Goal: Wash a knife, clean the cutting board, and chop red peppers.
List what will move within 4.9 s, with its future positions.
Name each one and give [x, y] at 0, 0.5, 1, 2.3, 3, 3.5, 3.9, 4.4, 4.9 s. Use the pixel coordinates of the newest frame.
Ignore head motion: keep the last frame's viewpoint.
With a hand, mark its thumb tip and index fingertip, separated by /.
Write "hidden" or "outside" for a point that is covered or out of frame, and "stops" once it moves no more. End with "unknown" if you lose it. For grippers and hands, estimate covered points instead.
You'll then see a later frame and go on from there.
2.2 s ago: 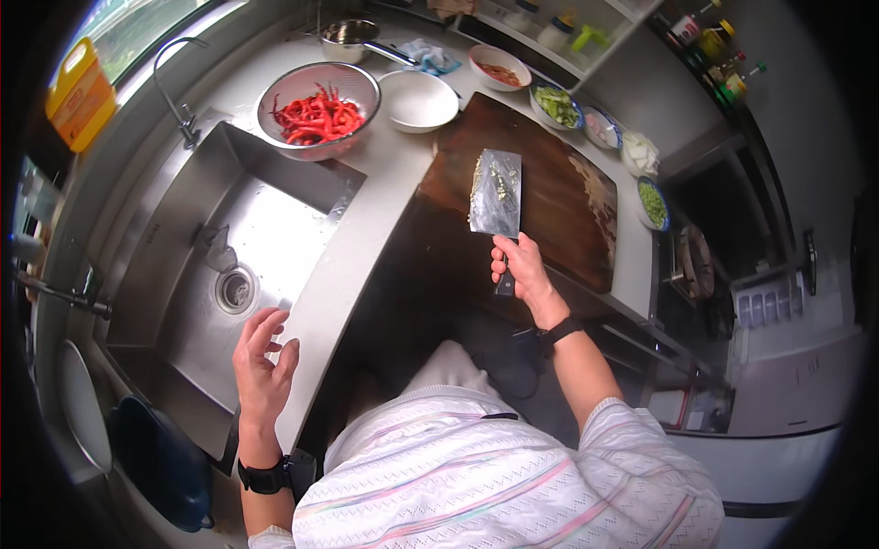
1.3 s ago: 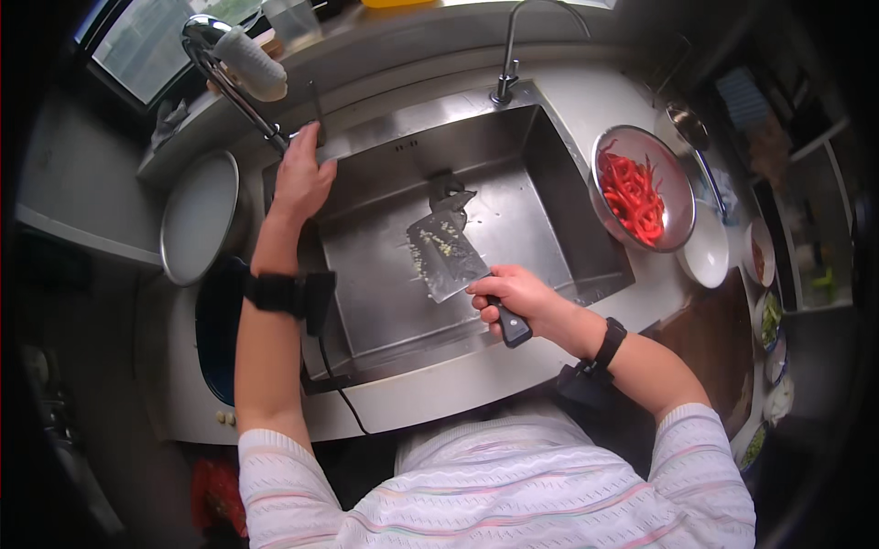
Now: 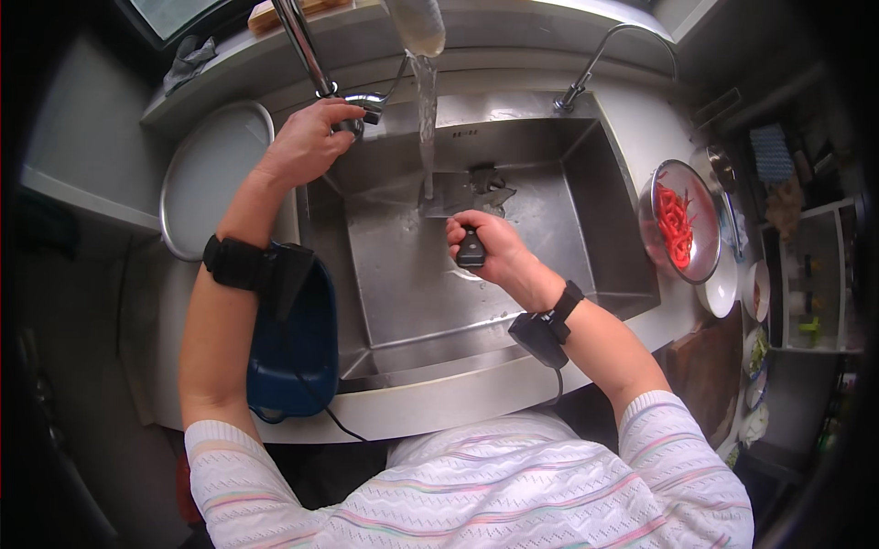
steel cleaver with black handle: [448, 203] [466, 193] [436, 218] [497, 200] [507, 243] [510, 242] [512, 245] [515, 237] [523, 237]
green vegetable scrap: hidden hidden [408, 186] [408, 186] [408, 186] [408, 186] [447, 287] [461, 269] [476, 249]
left hand: [345, 134]/[360, 112] [350, 138]/[363, 118] [346, 139]/[359, 119] [393, 217]/[396, 206] [352, 220]/[350, 221] [356, 234]/[353, 232] [387, 305]/[388, 293] [391, 316]/[390, 312] [415, 265]/[415, 255]
right hand: [452, 216]/[456, 222] [456, 201]/[455, 206] [464, 232]/[461, 220] [530, 238]/[527, 220] [540, 279]/[537, 268] [541, 273]/[536, 265] [542, 273]/[537, 263] [543, 266]/[539, 257] [546, 263]/[542, 254]

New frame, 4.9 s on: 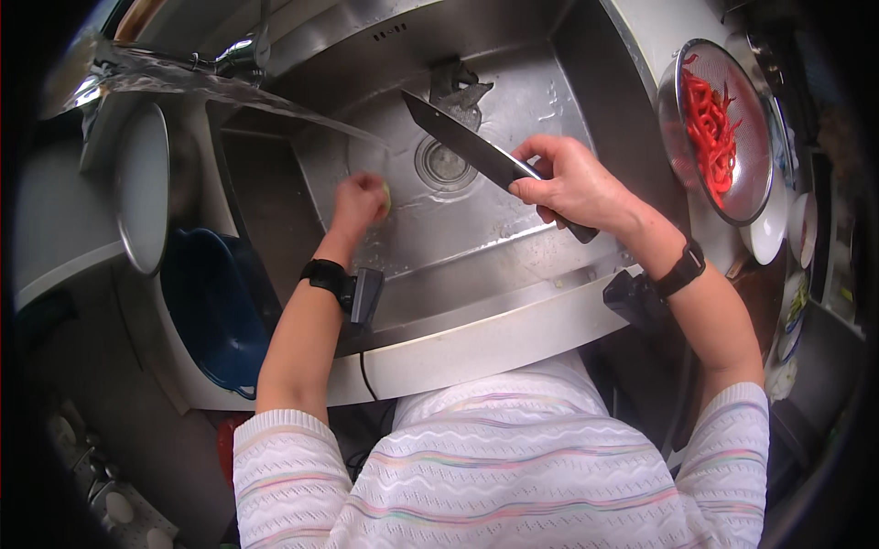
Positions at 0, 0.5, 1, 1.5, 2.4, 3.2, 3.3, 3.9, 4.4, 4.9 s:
steel cleaver with black handle: [481, 154] [438, 165] [356, 167] [383, 187] [522, 235] [730, 403] [726, 409] [737, 394] [763, 325] [736, 327]
green vegetable scrap: [386, 200] [307, 149] hidden hidden hidden hidden [809, 315] hidden hidden hidden
chrome faucet lever: [262, 34] [262, 34] [252, 9] hidden hidden hidden hidden hidden hidden hidden
left hand: [379, 195]/[379, 182] [330, 127]/[329, 118] [269, 46]/[287, 9] [255, 26]/[267, 12] [249, 39]/[267, 13] [811, 298]/[809, 291] [804, 311]/[805, 303] [776, 283]/[778, 279] [675, 313]/[686, 308] [636, 297]/[647, 289]
right hand: [517, 189]/[514, 173] [457, 184]/[463, 181] [373, 177]/[380, 177] [413, 200]/[420, 203] [565, 321]/[565, 290] [703, 446]/[710, 433] [702, 451]/[707, 439] [721, 421]/[720, 413] [752, 349]/[747, 348] [726, 365]/[721, 367]

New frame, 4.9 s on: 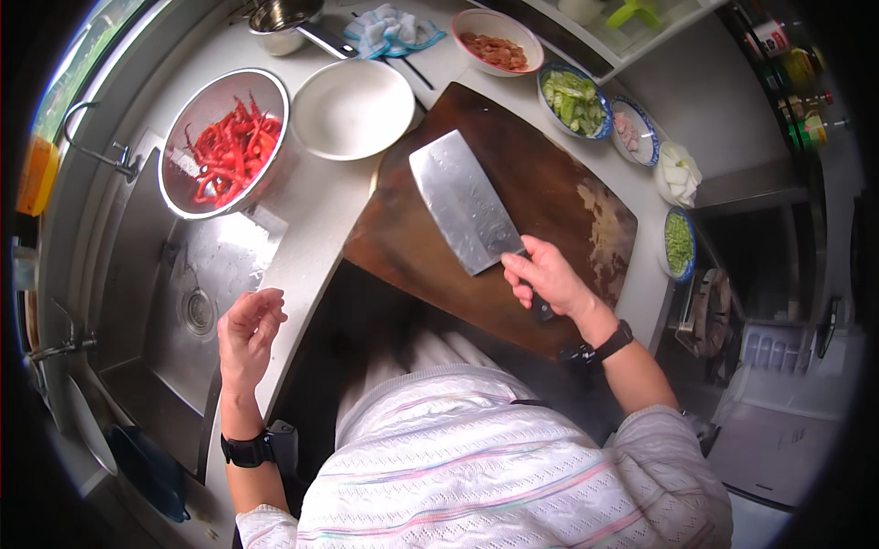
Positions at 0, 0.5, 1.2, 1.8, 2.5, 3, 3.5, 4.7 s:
steel cleaver with black handle: [472, 215] [257, 309] [234, 299] [401, 304] [603, 273] [607, 268] [605, 273] [612, 275]
gray mesh scouring cloth: [173, 264] [173, 264] [183, 268] [181, 279] [178, 296] [155, 286] [167, 267] hidden
left hand: [275, 312]/[279, 299] [172, 344]/[170, 326] [179, 289]/[178, 259] [173, 292]/[169, 289] [169, 276]/[170, 279] [155, 274]/[149, 271] [180, 270]/[173, 255] [506, 217]/[519, 197]
right hand: [504, 258]/[508, 264] [300, 340]/[308, 344] [270, 345]/[275, 342] [429, 376]/[425, 367] [607, 306]/[606, 304] [607, 304]/[607, 303] [602, 308]/[601, 305] [596, 305]/[599, 309]

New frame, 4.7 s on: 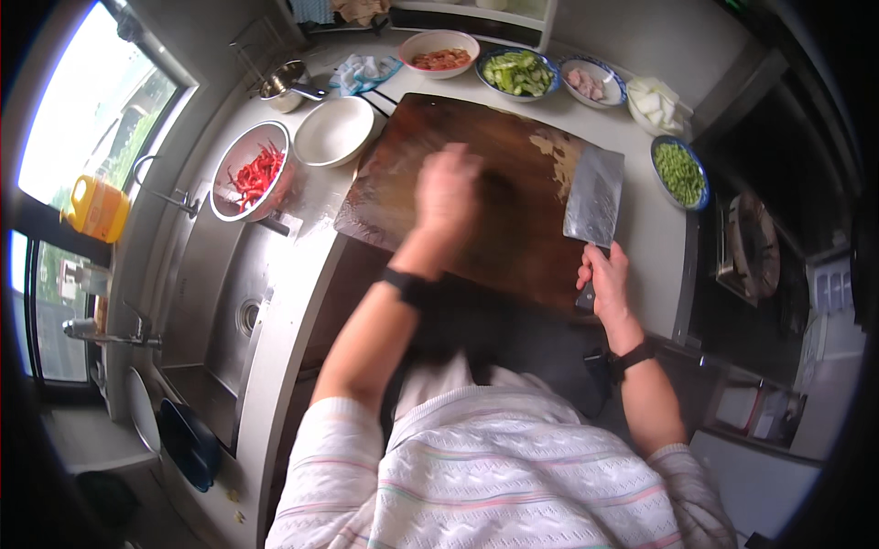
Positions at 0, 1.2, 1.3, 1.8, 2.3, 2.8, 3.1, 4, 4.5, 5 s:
gray mesh scouring cloth: hidden [388, 177] [386, 177] [365, 217] [413, 253] [357, 259] [312, 265] [314, 177] stops
metal colander of red peppers: [253, 172] [253, 172] [253, 172] [253, 172] [253, 172] [253, 172] [253, 172] [248, 180] [213, 156] [213, 156]
empty white bowl: [334, 130] [334, 130] [334, 130] [334, 130] [334, 130] [334, 130] [334, 130] [334, 130] [318, 126] [320, 99]
left hand: [462, 178]/[470, 159] [378, 187]/[387, 168] [387, 191]/[395, 171] [361, 241]/[369, 215] [409, 281]/[419, 259] [353, 288]/[360, 265] [321, 281]/[322, 265] [268, 196]/[296, 198] [295, 151]/[304, 164] [320, 206]/[312, 186]

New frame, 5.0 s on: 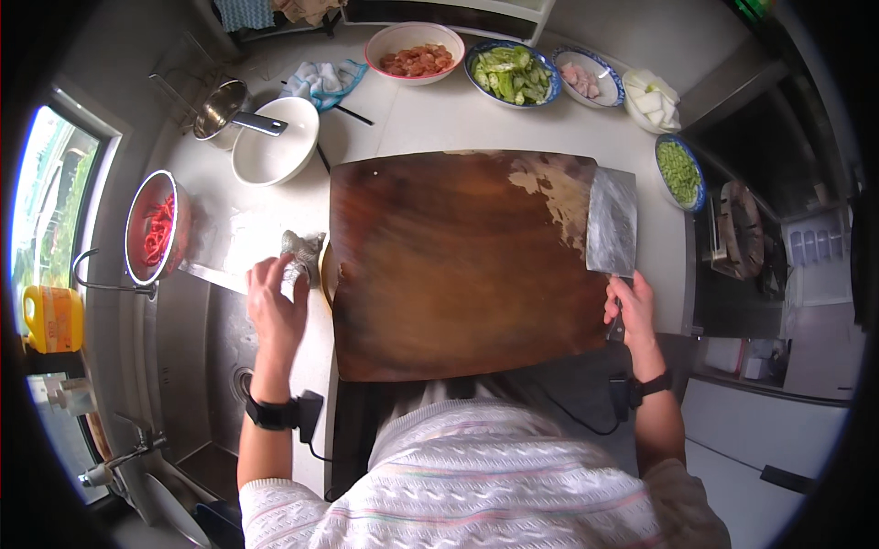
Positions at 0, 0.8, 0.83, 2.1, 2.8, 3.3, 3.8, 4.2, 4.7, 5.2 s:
steel cleaver with black handle: [613, 236] [627, 232] [631, 233] [646, 235] [639, 236] [637, 240] [636, 233] [638, 234] [639, 235] [629, 232]
brown wooden cutting board: [470, 264] [494, 228] [499, 228] [520, 221] stops
gray mesh scouring cloth: [301, 253] [301, 253] [301, 253] [227, 299] [207, 272] [210, 249] [214, 228] stops
beige patterned cloth: hidden outside outside outside outside outside outside outside outside [346, 119]
left hand: [304, 274]/[288, 252] [395, 214]/[373, 200] [398, 212]/[376, 199] [230, 296]/[226, 285] [189, 251]/[180, 238] [262, 44]/[259, 35] outside outside outside [305, 79]/[321, 60]
right hand: [613, 279]/[614, 277] [620, 277]/[622, 278] [622, 277]/[624, 277] [644, 267]/[647, 267] [631, 267]/[634, 268] [632, 274]/[635, 273] [634, 280]/[637, 279] [636, 280]/[638, 279] [635, 281]/[639, 284] [632, 270]/[635, 277]

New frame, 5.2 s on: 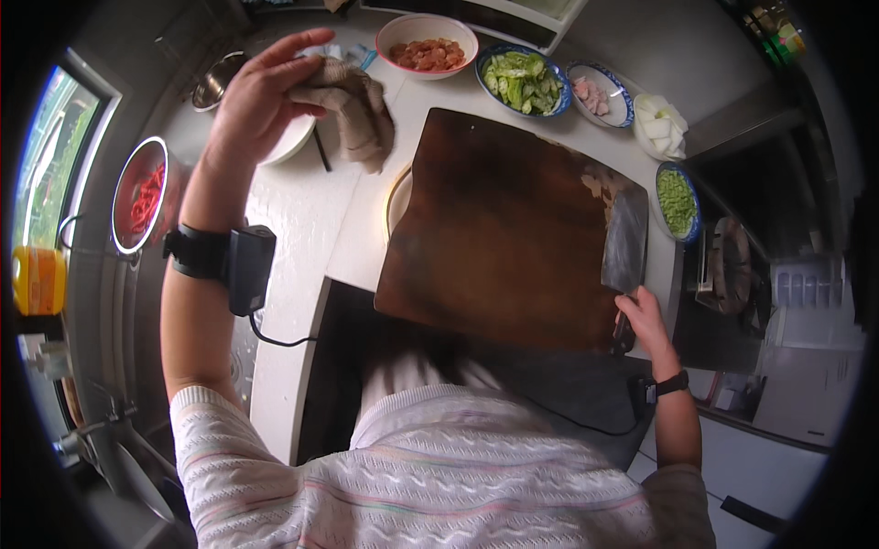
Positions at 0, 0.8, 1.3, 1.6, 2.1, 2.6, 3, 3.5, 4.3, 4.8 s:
steel cleaver with black handle: [624, 258] [618, 254] [618, 254] [618, 254] [618, 254] [618, 254] [623, 238] [629, 251] [510, 234] [515, 173]
beige patterned cloth: [350, 110] [340, 184] [358, 233] stops
left hand: [312, 61]/[332, 42] [347, 214]/[350, 206] [410, 331]/[419, 311] [359, 292]/[368, 273] [393, 246]/[388, 208] [418, 160]/[420, 153] [468, 114]/[465, 110] [259, 216]/[264, 214] [371, 270]/[374, 245] [375, 271]/[380, 248]
right hand: [620, 295]/[622, 301] [493, 319]/[452, 329] [510, 308]/[465, 313] [490, 306]/[459, 317] [472, 289]/[468, 278] [471, 291]/[468, 285] [600, 282]/[612, 270] [626, 288]/[633, 279] [531, 260]/[539, 259] [525, 195]/[536, 193]

